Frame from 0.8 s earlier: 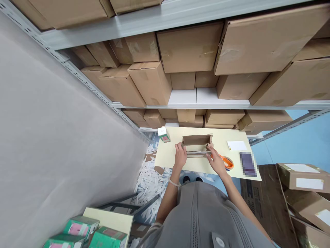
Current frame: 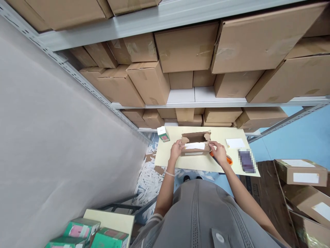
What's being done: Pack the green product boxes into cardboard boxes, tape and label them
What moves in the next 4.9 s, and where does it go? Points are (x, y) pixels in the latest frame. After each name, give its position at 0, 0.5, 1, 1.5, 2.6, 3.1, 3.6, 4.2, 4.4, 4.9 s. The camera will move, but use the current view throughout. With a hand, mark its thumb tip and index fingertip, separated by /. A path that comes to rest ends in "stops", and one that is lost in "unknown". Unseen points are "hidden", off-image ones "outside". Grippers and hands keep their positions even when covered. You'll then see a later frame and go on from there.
orange and blue tape dispenser: (226, 158) (226, 158) (226, 158) (226, 158) (226, 158) (226, 158) (226, 158) (222, 157) (222, 156) (230, 142)
left hand: (184, 146)/(183, 140) (184, 145)/(176, 137) (186, 146)/(182, 132) (186, 145)/(185, 141) (203, 152)/(199, 142) (201, 152)/(200, 142) stops
right hand: (210, 145)/(209, 143) (208, 141)/(213, 132) (210, 138)/(208, 132) (211, 142)/(208, 139) (210, 141)/(209, 138) (211, 142)/(211, 137) (212, 142)/(212, 137) (222, 164)/(223, 159) (222, 162)/(221, 159) (237, 139)/(235, 146)

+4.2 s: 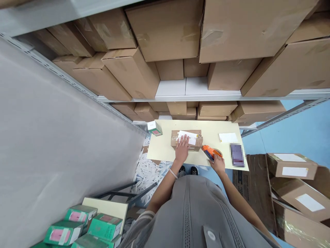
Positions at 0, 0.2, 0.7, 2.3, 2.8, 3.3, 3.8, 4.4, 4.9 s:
small cardboard shipping box: (187, 140) (187, 140) (186, 141) (183, 149) stops
orange and blue tape dispenser: (212, 153) (212, 152) (218, 139) (193, 138) (193, 139) (193, 139) (191, 139) (185, 137) (186, 141)
left hand: (189, 147)/(189, 137) (189, 147)/(189, 137) (188, 147)/(188, 138) (184, 137)/(185, 137) unknown
right hand: (211, 159)/(212, 155) (211, 158)/(211, 154) (224, 138)/(222, 144) (194, 131)/(202, 138) (193, 131)/(202, 138) (193, 131)/(201, 138) (191, 132)/(200, 138) (186, 131)/(195, 137) (184, 136)/(194, 140)

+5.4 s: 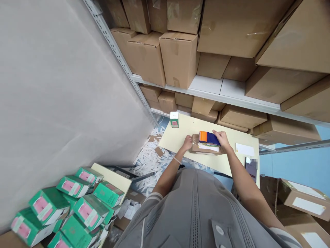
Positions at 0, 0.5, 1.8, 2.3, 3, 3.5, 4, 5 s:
small cardboard shipping box: (206, 146) (206, 148) (226, 141) (210, 139) (207, 137) (206, 137) (207, 135) (220, 140)
orange and blue tape dispenser: (209, 138) (209, 139) (227, 127) (203, 125) (211, 131) (226, 134) (220, 136) (229, 136)
right hand: (212, 131)/(220, 139) (213, 132)/(221, 139) (232, 120)/(236, 129) (206, 117)/(213, 125) (215, 122)/(218, 130) (228, 125)/(233, 134) (222, 128)/(226, 136) (232, 128)/(235, 136)

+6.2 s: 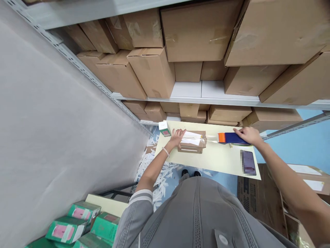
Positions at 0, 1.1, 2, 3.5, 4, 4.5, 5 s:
small cardboard shipping box: (192, 141) (196, 144) (194, 135) (193, 136) (192, 135) (193, 136) (203, 129)
orange and blue tape dispenser: (231, 138) (215, 144) (213, 138) (223, 152) stops
left hand: (180, 150)/(186, 131) (187, 152)/(191, 136) (200, 143)/(203, 128) (188, 126)/(181, 123) (184, 128)/(185, 130) (184, 128)/(185, 130) (177, 127)/(186, 129)
right hand: (233, 131)/(237, 138) (215, 136)/(218, 139) (212, 130)/(215, 132) unknown

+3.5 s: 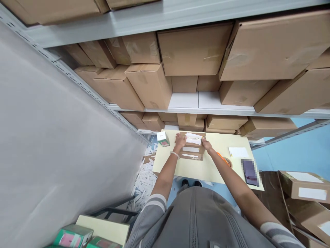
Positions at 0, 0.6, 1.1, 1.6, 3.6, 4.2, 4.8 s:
small cardboard shipping box: (192, 146) (192, 145) (192, 146) (202, 140) (201, 156) stops
left hand: (187, 136)/(180, 133) (183, 138)/(184, 140) (183, 138)/(184, 140) (176, 139)/(185, 139) (191, 159)/(183, 152) (184, 156)/(184, 154) (181, 158)/(182, 154)

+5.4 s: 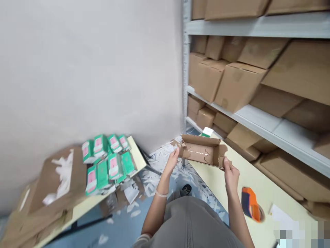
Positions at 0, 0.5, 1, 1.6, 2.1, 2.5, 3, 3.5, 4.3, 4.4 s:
small cardboard shipping box: (202, 151) (142, 179) (85, 187) (72, 184) (83, 179) (78, 180) (79, 178) (81, 180) (77, 179) (77, 180)
bunch of white packing paper: hidden hidden hidden hidden hidden (64, 178) (46, 184) (29, 181) (59, 187) (59, 187)
left hand: (179, 147)/(183, 147) (112, 203)/(120, 194) (45, 223)/(51, 210) (26, 207)/(40, 196) (50, 181)/(39, 182) (70, 181)/(66, 180) (33, 189)/(38, 187) (9, 193)/(16, 187) (42, 190)/(40, 179) (46, 191)/(39, 182)
right hand: (225, 159)/(222, 170) (166, 168)/(166, 169) (109, 174)/(117, 173) (95, 172)/(106, 173) (93, 173)/(104, 175) (92, 173)/(98, 176) (93, 170)/(100, 175) (93, 170)/(102, 173) (89, 172)/(98, 177) (90, 172)/(98, 176)

